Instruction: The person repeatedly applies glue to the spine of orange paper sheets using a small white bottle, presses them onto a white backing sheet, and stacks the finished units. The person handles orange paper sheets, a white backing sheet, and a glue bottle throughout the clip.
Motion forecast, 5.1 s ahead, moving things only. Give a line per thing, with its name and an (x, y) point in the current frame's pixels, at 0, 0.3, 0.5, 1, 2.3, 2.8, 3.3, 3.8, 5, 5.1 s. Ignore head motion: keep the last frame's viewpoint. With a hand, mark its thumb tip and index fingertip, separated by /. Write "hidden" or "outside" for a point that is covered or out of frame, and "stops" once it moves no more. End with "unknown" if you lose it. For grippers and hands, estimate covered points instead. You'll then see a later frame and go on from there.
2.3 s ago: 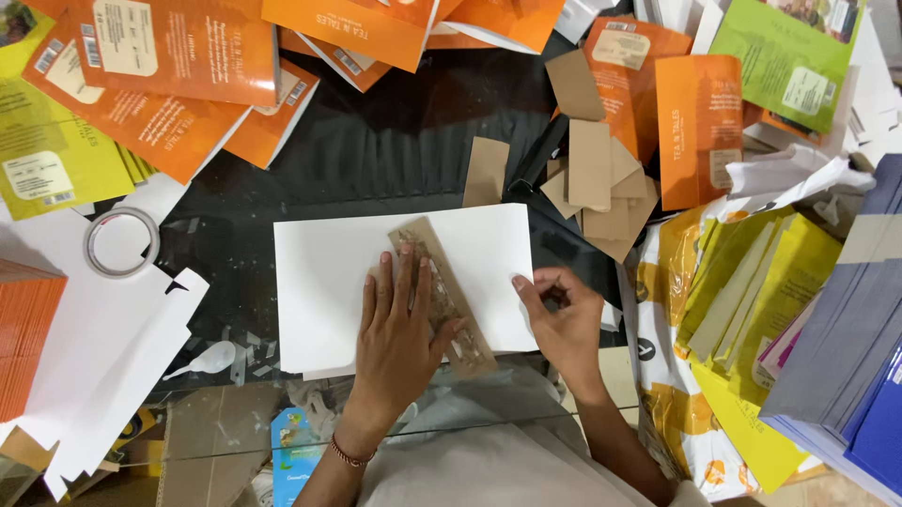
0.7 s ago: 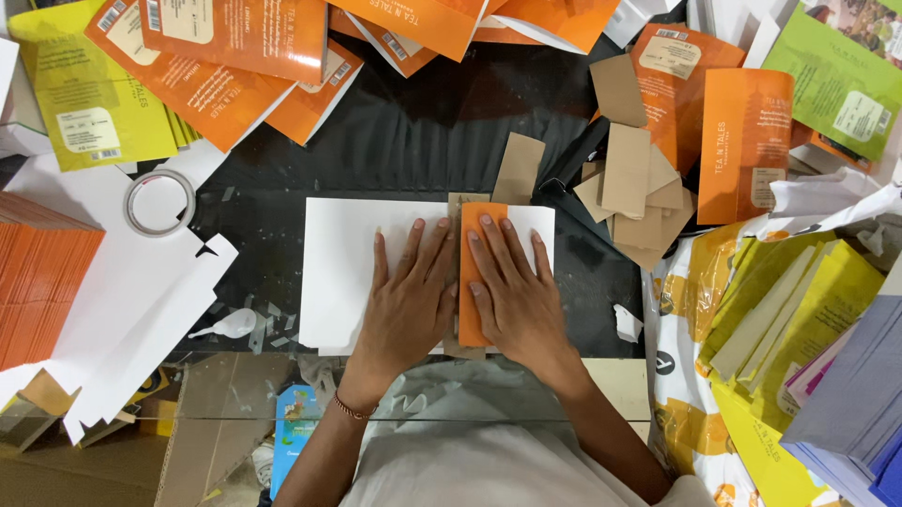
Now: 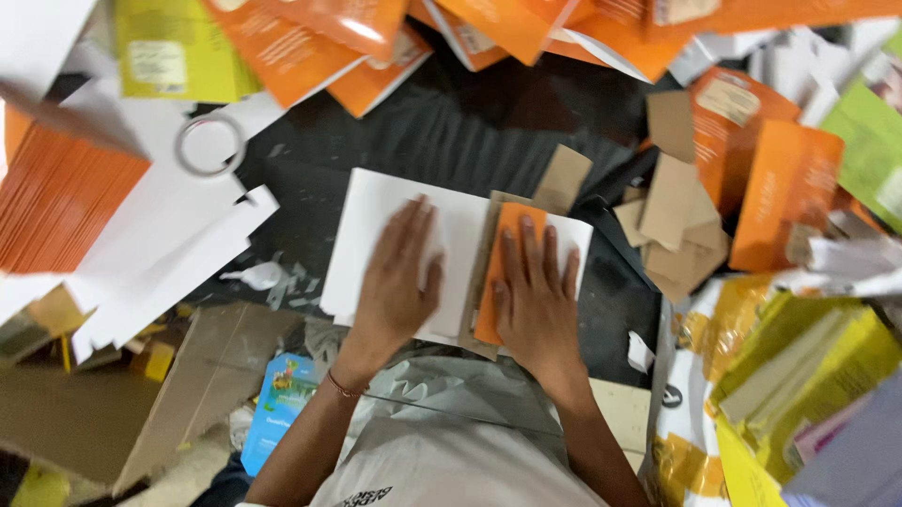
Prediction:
orange printed sheet with white back: (444, 265) (444, 266) (442, 264) (434, 260) (426, 247) stops
glue-stained cardboard strip: (486, 275) (486, 275) (486, 275) (488, 274) (466, 262) (468, 265) (465, 268) (465, 259) stops
small white glue bottle: (261, 275) (261, 275) (261, 275) (261, 275) (261, 275) (261, 275) (261, 275) (261, 275) (294, 295) (346, 319)
left hand: (437, 252)/(431, 203) (362, 240)/(327, 212) (364, 239)/(336, 217) (336, 234)/(337, 236) (444, 286)/(467, 242) (449, 287)/(470, 243) (476, 234)/(490, 200) (449, 318)/(469, 290) (319, 289)/(282, 271) (383, 322)/(370, 299)
right hand: (497, 277)/(505, 229) (500, 280)/(506, 227) (504, 283)/(509, 225) (522, 289)/(528, 229) (486, 276)/(491, 229) (487, 278)/(492, 230) (484, 278)/(492, 230) (483, 279)/(490, 232) (476, 323)/(482, 265) (475, 323)/(483, 266)

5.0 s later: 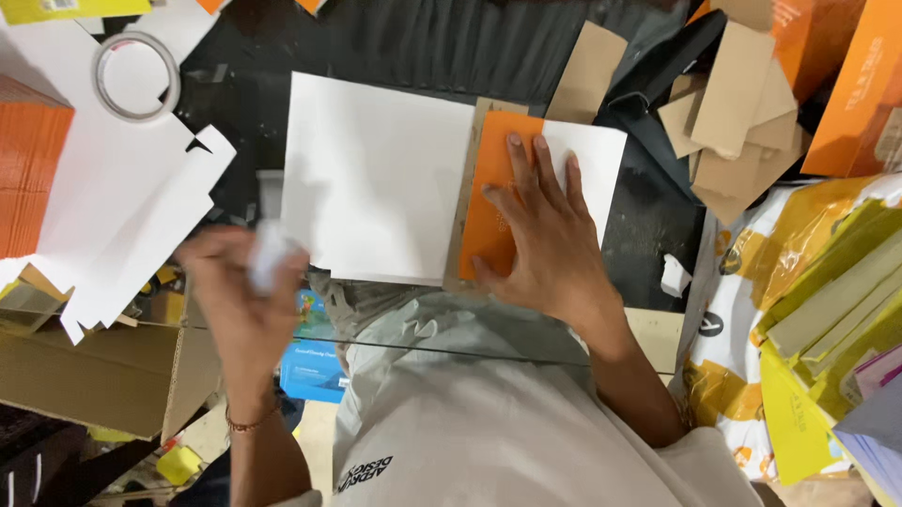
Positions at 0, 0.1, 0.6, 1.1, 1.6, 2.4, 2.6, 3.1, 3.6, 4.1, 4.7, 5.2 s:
orange printed sheet with white back: (416, 186) (414, 184) (410, 177) (409, 175) (407, 176) (408, 178) (409, 181) (409, 183) (410, 186) (403, 189) (387, 190) (380, 193)
small white glue bottle: (271, 251) (335, 272) (395, 261) (396, 259) (394, 256) (394, 238) (396, 209) (406, 160) (421, 108) (246, 135) (242, 200) (245, 199)
left hand: (292, 247)/(242, 233) (374, 277)/(353, 253) (418, 261)/(409, 245) (419, 258)/(409, 245) (420, 258)/(407, 244) (423, 240)/(413, 230) (425, 209)/(413, 198) (438, 160)/(424, 152) (451, 101)/(438, 98) (244, 150)/(243, 118) (237, 209)/(221, 194) (269, 233)/(261, 222)
right hand: (482, 263)/(485, 195) (481, 263)/(486, 197) (480, 254)/(492, 203) (478, 248)/(495, 207) (478, 246)/(494, 209) (485, 241)/(496, 209) (487, 249)/(498, 208) (493, 232)/(500, 217) (489, 220)/(495, 208) (490, 231)/(495, 208) (479, 241)/(483, 207) (478, 241)/(484, 205)

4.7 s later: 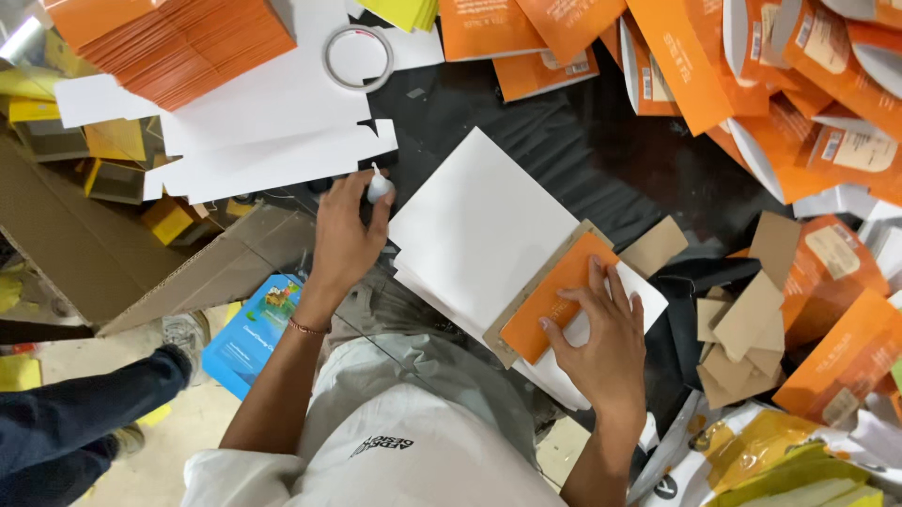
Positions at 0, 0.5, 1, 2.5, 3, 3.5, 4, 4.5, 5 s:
orange printed sheet with white back: (493, 246) (499, 247) (537, 266) (550, 277) stops
left hand: (385, 193)/(384, 176) (411, 225)/(404, 213) (521, 202)/(543, 188) (562, 286)/(589, 253) (563, 288)/(588, 257) (529, 327)/(556, 301) (502, 365)/(533, 344) (535, 323)/(562, 303) (564, 282)/(582, 263)

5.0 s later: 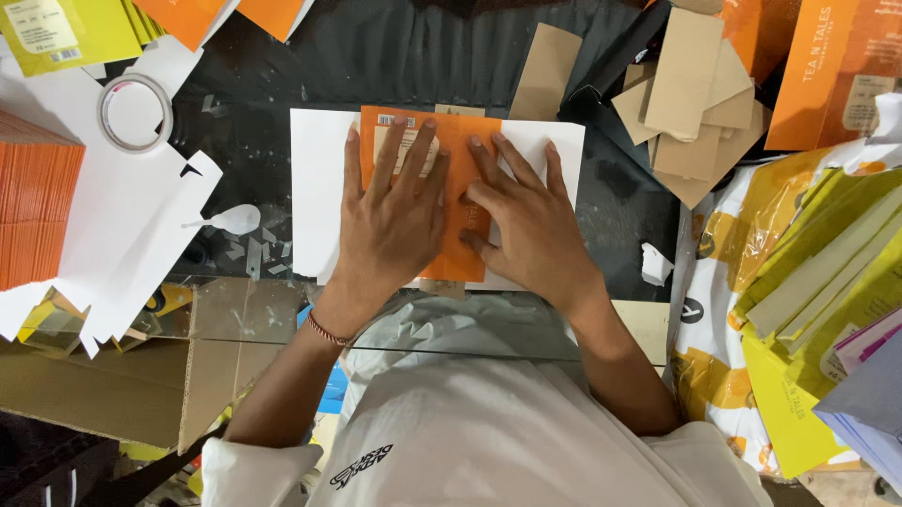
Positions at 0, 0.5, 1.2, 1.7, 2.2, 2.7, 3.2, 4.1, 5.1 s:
orange printed sheet with white back: (428, 193) (429, 194) (418, 192) (418, 193) (397, 191) (386, 178) outside outside outside
orange printed sheet with white back: (318, 192) (318, 192) (318, 192) (318, 192) (318, 192) (318, 192) (318, 192) (318, 192) (423, 194)
glue-stained cardboard strip: (444, 287) (444, 287) (444, 287) (458, 318) (407, 318) (438, 316) (493, 263) (396, 194) (450, 208)
left hand: (435, 193)/(445, 159) (436, 166)/(448, 116) (370, 249)/(328, 191) (354, 225)/(349, 172) (331, 226)/(339, 168) (325, 221)/(329, 177) outside (401, 210)/(397, 183) (453, 214)/(416, 143)
right hand: (464, 236)/(470, 206) (466, 240)/(472, 209) (500, 226)/(507, 195) (488, 266)/(504, 208) (480, 320)/(476, 253) (431, 330)/(442, 363) (532, 361)/(537, 380) (480, 284)/(470, 293) (556, 241)/(591, 191)

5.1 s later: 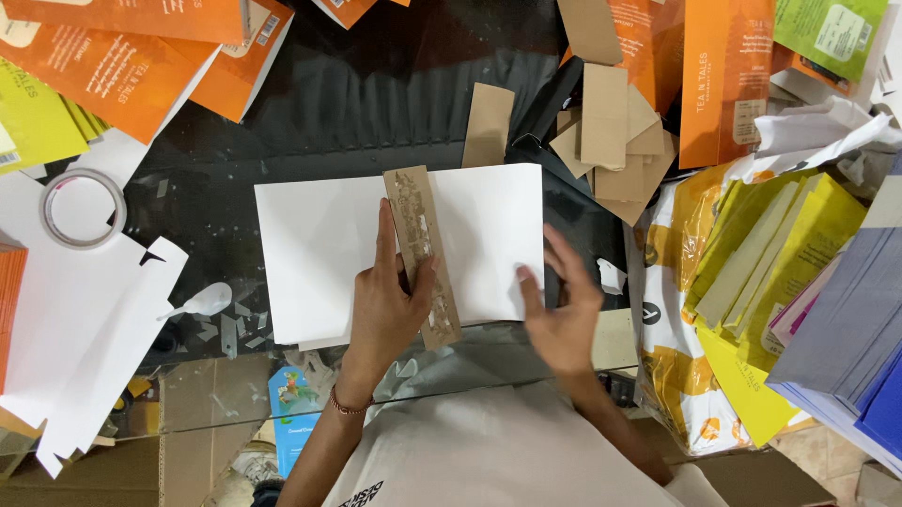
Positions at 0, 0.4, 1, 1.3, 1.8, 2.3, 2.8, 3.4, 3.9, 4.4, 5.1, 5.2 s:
orange printed sheet with white back: (402, 253) (395, 258) (378, 253) (378, 252) (378, 252) (379, 251) (379, 251) (370, 260) (377, 253) stops
small white glue bottle: (209, 300) (209, 300) (209, 300) (209, 300) (209, 300) (209, 300) (209, 300) (209, 300) (203, 308) (381, 318) stops
left hand: (427, 263)/(383, 203) (425, 261)/(381, 202) (430, 257)/(395, 201) (408, 256)/(406, 225) (425, 253)/(429, 215) (426, 257)/(433, 216) (395, 283)/(395, 240) (207, 331)/(147, 331) (212, 306)/(196, 287) (402, 311)/(402, 301) stops
right hand: (524, 273)/(547, 225) (538, 252)/(520, 247) (455, 253)/(447, 199) (448, 252)/(440, 198) (451, 247)/(441, 199) (450, 246)/(441, 200) (448, 249)/(439, 199) (461, 275)/(438, 226) (458, 280)/(450, 240) (466, 302)/(453, 241) (464, 299)/(455, 244) (465, 292)/(455, 244)

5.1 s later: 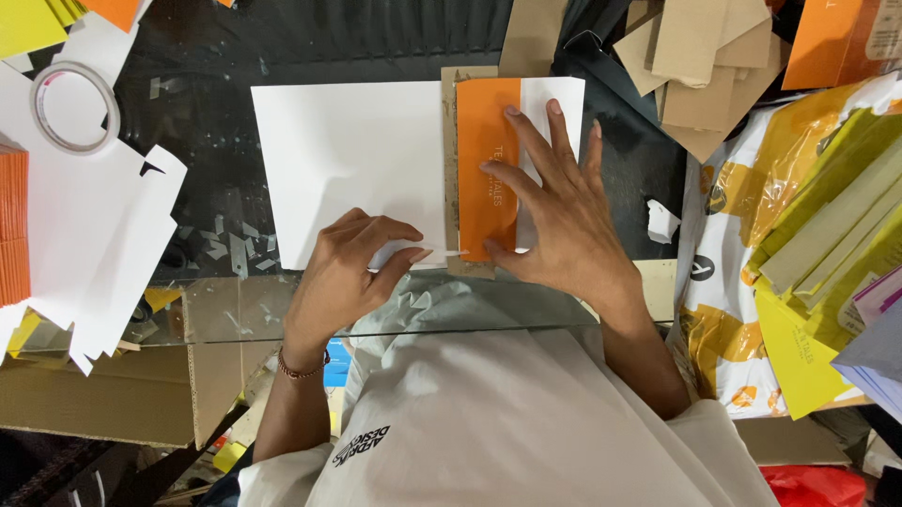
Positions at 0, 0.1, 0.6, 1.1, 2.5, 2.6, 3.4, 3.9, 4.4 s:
small white glue bottle: (399, 255) (398, 252) (396, 235) (390, 196) (351, 114) (286, 123) (211, 220) stops
left hand: (422, 249)/(416, 238) (422, 246)/(415, 235) (420, 226)/(414, 221) (418, 185)/(409, 182) (378, 96)/(377, 78) (287, 120)/(287, 80) (187, 275)/(197, 270) (292, 234)/(256, 209) (268, 233)/(270, 249)

